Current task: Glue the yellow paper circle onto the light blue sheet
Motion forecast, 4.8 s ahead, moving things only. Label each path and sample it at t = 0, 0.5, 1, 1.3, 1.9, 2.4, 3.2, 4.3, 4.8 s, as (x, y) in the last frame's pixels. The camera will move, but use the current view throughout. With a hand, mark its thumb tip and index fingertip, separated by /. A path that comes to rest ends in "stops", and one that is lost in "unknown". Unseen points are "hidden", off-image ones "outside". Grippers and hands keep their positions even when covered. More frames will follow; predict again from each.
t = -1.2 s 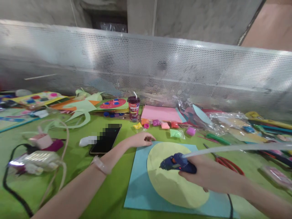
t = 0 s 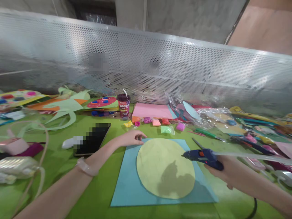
blue hot glue gun: (204, 157) (205, 155) (216, 172) (217, 192) (207, 178) (191, 147) (195, 168) (170, 135) (183, 136)
long translucent glue stick: (253, 156) (264, 160) (276, 186) (282, 216) (272, 199) (248, 152) (246, 177) (224, 118) (239, 124)
right hand: (205, 167)/(204, 166) (205, 163)/(205, 163) (219, 182)/(224, 186) (219, 200)/(221, 207) (216, 191)/(213, 193) (192, 155)/(192, 155) (202, 178)/(196, 178) (174, 142)/(172, 142) (188, 144)/(186, 145)

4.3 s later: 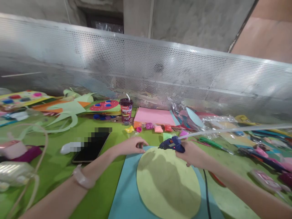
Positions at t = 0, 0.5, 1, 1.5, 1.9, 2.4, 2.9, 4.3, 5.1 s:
blue hot glue gun: (172, 144) (187, 146) (212, 171) (201, 167) (187, 155) (187, 152) (180, 147) (212, 157) (215, 164)
long translucent glue stick: (233, 130) (249, 137) (281, 192) (274, 171) (254, 156) (246, 145) (200, 115) hidden hidden
left hand: (145, 152)/(147, 146) (145, 152)/(148, 147) (146, 152)/(147, 147) (146, 152)/(147, 147) (146, 152)/(147, 147) (145, 152)/(147, 147) (145, 152)/(149, 146) (148, 217)/(140, 218) (143, 196)/(148, 201)
right hand: (177, 152)/(175, 152) (192, 156)/(191, 156) (218, 180)/(212, 177) (207, 177)/(203, 176) (194, 165)/(188, 162) (191, 161)/(190, 162) (192, 155)/(197, 157) (217, 159)/(222, 174) unknown

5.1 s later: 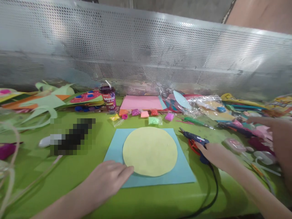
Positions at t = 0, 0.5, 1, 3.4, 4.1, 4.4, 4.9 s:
blue hot glue gun: (197, 142) (197, 147) stops
yellow paper circle: (150, 151) (150, 151) (150, 148) (143, 148) (145, 153) (144, 155) (145, 155)
left hand: (123, 170)/(129, 173) (123, 170)/(126, 168) (121, 165)/(127, 164) (118, 119)/(116, 122) (125, 130)/(125, 132) (124, 132)/(125, 134) (124, 134)/(126, 135)

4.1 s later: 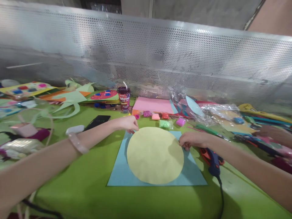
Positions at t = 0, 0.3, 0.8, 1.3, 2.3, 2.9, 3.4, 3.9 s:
left hand: (138, 131)/(138, 133) (137, 132)/(137, 135) (136, 134)/(137, 135) (137, 134)/(136, 136) (147, 157)/(153, 149) (144, 158)/(148, 149) (150, 163)/(156, 145) (140, 143)/(143, 128)
right hand: (180, 146)/(183, 147) (180, 147)/(183, 149) (177, 146)/(182, 149) (178, 146)/(184, 149) (169, 156)/(162, 151) (173, 159)/(166, 156) (177, 166)/(168, 159) (195, 169)/(187, 157)

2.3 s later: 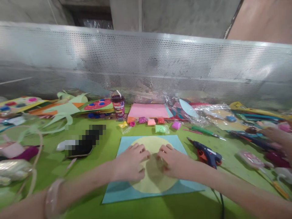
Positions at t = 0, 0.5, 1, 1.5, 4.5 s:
blue hot glue gun: (208, 153) (208, 153) (208, 153) (208, 153) (237, 145)
left hand: (144, 167)/(149, 157) (141, 168)/(144, 157) (148, 173)/(153, 153) (133, 153)/(137, 136) unknown
right hand: (166, 163)/(159, 158) (170, 166)/(164, 163) (175, 173)/(166, 166) (192, 174)/(183, 162) (230, 164)/(261, 157)

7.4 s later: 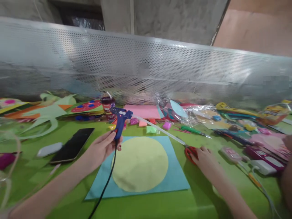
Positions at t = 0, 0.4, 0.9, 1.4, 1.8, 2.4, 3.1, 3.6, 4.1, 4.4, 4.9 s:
blue hot glue gun: hidden (104, 124) (99, 135) (102, 143) (103, 142) (105, 143) (108, 142) (120, 144) (123, 145) (123, 144) (118, 144)
red-handled scissors: (191, 153) (191, 152) (136, 152) (139, 146) (135, 146) (140, 142) (130, 147) (126, 172) (127, 173) (133, 180) (161, 152)
long translucent glue stick: hidden (141, 125) (135, 129) (140, 136) (138, 132) (138, 134) (136, 141) (159, 167) stops
right hand: (192, 152)/(194, 156) (189, 153)/(188, 152) (137, 153)/(135, 151) (138, 146)/(137, 144) (134, 146)/(131, 144) (139, 141)/(137, 139) (127, 145)/(129, 145) (126, 171)/(126, 163) (131, 174)/(131, 171) (139, 185)/(139, 176) (166, 155)/(165, 154)

